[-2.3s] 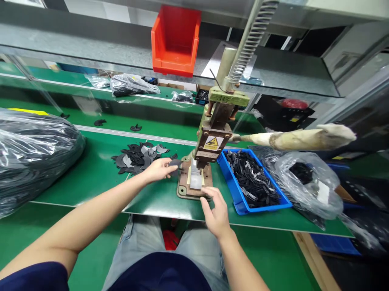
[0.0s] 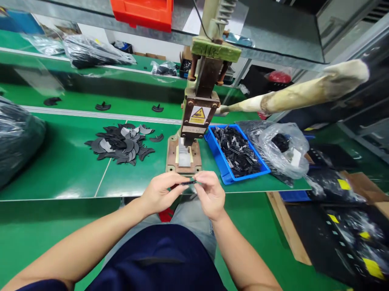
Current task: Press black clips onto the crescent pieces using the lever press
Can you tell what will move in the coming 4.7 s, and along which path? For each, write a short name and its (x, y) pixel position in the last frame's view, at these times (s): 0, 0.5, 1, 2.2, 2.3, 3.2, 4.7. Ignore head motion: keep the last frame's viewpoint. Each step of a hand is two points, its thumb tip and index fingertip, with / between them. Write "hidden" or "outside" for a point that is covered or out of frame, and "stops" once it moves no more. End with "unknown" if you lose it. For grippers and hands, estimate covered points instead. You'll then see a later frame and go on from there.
tape-wrapped press lever: (298, 95) (298, 95) (298, 95) (232, 148) stops
black clip: (189, 182) (186, 186) (183, 170) hidden hidden (185, 151) (185, 151)
dark crescent piece: hidden hidden hidden hidden hidden (178, 144) (185, 158)
left hand: (185, 186)/(191, 182) (180, 190)/(187, 185) (176, 173)/(179, 171) (158, 137)/(158, 133) (158, 139)/(157, 132) (180, 146)/(171, 145) (147, 155)/(149, 146)
right hand: (197, 186)/(197, 181) (192, 190)/(192, 184) (200, 176)/(202, 166) (225, 168)/(224, 168) stops

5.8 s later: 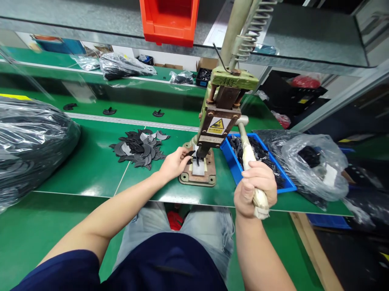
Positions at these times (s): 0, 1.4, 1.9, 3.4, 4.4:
tape-wrapped press lever: (250, 160) (263, 159) (326, 114) stops
black clip: (198, 160) (197, 159) (191, 160) (201, 189) (176, 119)
dark crescent piece: (198, 167) (198, 167) (184, 162) (196, 193) (177, 121)
dark crescent piece: (189, 154) (191, 160) (183, 157) (197, 186) (177, 120)
left hand: (189, 156)/(187, 153) (197, 156)/(189, 156) (190, 156)/(180, 159) (199, 183)/(193, 178) (174, 134)/(174, 134)
right hand: (246, 183)/(245, 183) (262, 171)/(265, 165) (240, 160)/(249, 150) (201, 190)/(200, 187) (260, 188)/(260, 182)

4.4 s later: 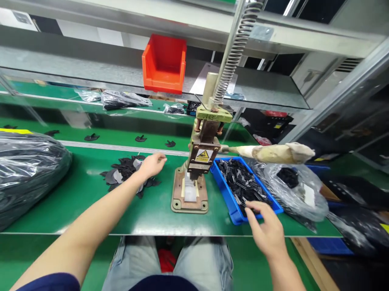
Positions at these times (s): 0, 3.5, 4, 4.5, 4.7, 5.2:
black clip: hidden (257, 204) (256, 202) (214, 221) (194, 227) (190, 226)
right hand: (247, 212)/(246, 205) (251, 203)/(252, 202) (251, 202)/(252, 200) (215, 228)/(213, 222) (198, 233)/(196, 226) (195, 231)/(195, 216)

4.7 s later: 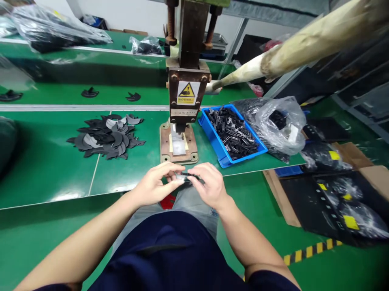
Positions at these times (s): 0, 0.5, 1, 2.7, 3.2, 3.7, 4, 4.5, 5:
tape-wrapped press lever: (301, 50) (301, 50) (290, 53) (227, 131) stops
black clip: (186, 175) (183, 174) (177, 136) hidden hidden hidden hidden (178, 138) (178, 138)
dark crescent piece: hidden hidden hidden (154, 138) (160, 134) (173, 132) (175, 141) (179, 145) (179, 145)
left hand: (180, 180)/(184, 171) (174, 176)/(177, 174) (170, 140)/(175, 138) (155, 134)/(153, 132) (163, 133)/(157, 138) (181, 135)/(173, 136) (181, 137)/(176, 136) (174, 131)/(171, 134) (144, 124)/(144, 116)
right hand: (191, 179)/(188, 173) (188, 178)/(186, 165) unknown

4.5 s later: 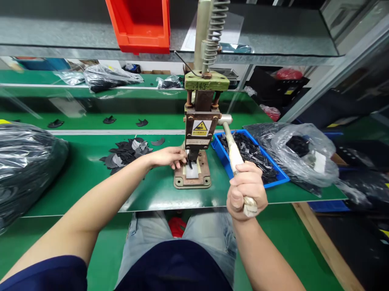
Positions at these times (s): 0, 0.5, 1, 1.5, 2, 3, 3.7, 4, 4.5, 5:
tape-wrapped press lever: (237, 162) (236, 161) (236, 162) (234, 162) (235, 160) (258, 149) (294, 107) stops
black clip: (190, 161) (190, 161) (190, 161) (190, 161) (190, 161) (187, 162) (172, 187) (177, 188) (176, 196) (161, 120)
dark crescent piece: (191, 168) (191, 168) (191, 168) (191, 168) (191, 168) (187, 168) (167, 189) (175, 186) (173, 199) (160, 121)
dark crescent piece: (158, 142) (161, 141) (169, 162) (176, 157) (183, 155) (179, 162) (158, 188) (171, 186) (170, 195) (160, 121)
left hand: (186, 156)/(184, 158) (160, 147)/(160, 140) (167, 163)/(167, 162) (182, 160)/(176, 164) (188, 160)/(181, 160) (188, 160)/(181, 162) (178, 179)/(171, 179) (184, 182)/(173, 189) (185, 185)/(183, 182) (162, 126)/(161, 125)
right hand: (234, 189)/(234, 193) (234, 188)/(234, 191) (235, 189)/(235, 192) (234, 189)/(234, 192) (235, 190)/(234, 192) (257, 162)/(270, 140) (185, 185)/(184, 185) (185, 187)/(186, 187) (190, 191)/(187, 186) (217, 200)/(213, 195)

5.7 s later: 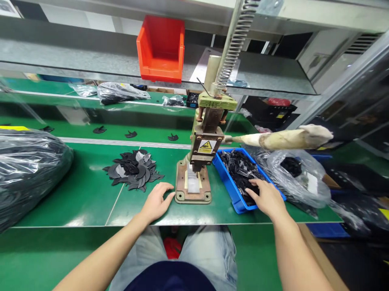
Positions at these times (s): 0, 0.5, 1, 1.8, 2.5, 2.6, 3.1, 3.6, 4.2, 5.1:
tape-wrapped press lever: (283, 140) (283, 140) (283, 140) (283, 140) (283, 140) (283, 140) (283, 140) (274, 143) (248, 178) (236, 177)
black clip: hidden hidden (250, 186) (200, 202) (191, 214) (190, 214) (189, 201) (190, 174) (192, 175) hidden
left hand: (173, 193)/(174, 189) (174, 193)/(174, 191) (175, 194)/(174, 193) (181, 202)/(182, 196) (188, 220)/(189, 214) (188, 221)/(189, 215) (188, 203)/(187, 195) (189, 176)/(188, 177) (190, 176)/(190, 178) (152, 178)/(159, 171)
right hand: (247, 188)/(249, 182) (248, 187)/(247, 184) (248, 185)/(250, 186) (211, 206)/(205, 197) (197, 217)/(198, 201) (197, 216)/(199, 200) (205, 208)/(204, 193) (260, 142)/(260, 131) (246, 188)/(244, 190) (234, 202)/(234, 205)

